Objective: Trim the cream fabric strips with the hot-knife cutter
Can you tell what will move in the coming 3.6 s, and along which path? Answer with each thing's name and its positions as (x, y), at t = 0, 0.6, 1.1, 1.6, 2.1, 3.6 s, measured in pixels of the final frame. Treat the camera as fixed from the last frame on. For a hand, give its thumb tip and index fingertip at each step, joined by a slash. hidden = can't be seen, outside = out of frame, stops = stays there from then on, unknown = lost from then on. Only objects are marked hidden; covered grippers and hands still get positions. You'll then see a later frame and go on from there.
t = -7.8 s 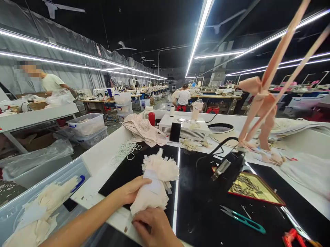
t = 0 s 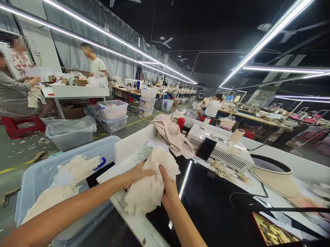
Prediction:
bundle of cream fabric pieces: (151, 181) (143, 166) (145, 166) (143, 163) stops
left hand: (159, 174)/(158, 167) (143, 157)/(142, 153) (137, 157)/(137, 154) (136, 156)/(138, 153) (141, 159)/(144, 152) (211, 233)/(194, 233)
right hand: (159, 164)/(161, 161) (153, 164)/(154, 164) (161, 187)/(164, 177) (138, 180)/(139, 168) (155, 172)/(153, 172) outside

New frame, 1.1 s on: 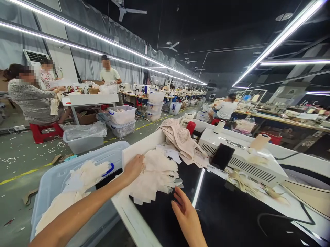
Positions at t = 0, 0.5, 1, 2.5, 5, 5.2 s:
single cream fabric strip: hidden hidden hidden outside (198, 224) outside
left hand: (145, 164)/(145, 161) (144, 163)/(145, 160) (148, 169)/(151, 160) outside (205, 220)/(204, 224) outside
right hand: (171, 200)/(175, 188) (146, 190)/(147, 177) (164, 182)/(162, 182) outside unknown

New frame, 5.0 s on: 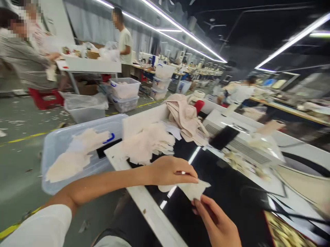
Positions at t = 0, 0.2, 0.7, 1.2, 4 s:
single cream fabric strip: (190, 188) (205, 208) (193, 209) (184, 203) (184, 196)
left hand: (198, 186)/(195, 189) (202, 220)/(197, 216) (187, 217)/(187, 216) (170, 196)/(155, 195) (188, 211)/(195, 213)

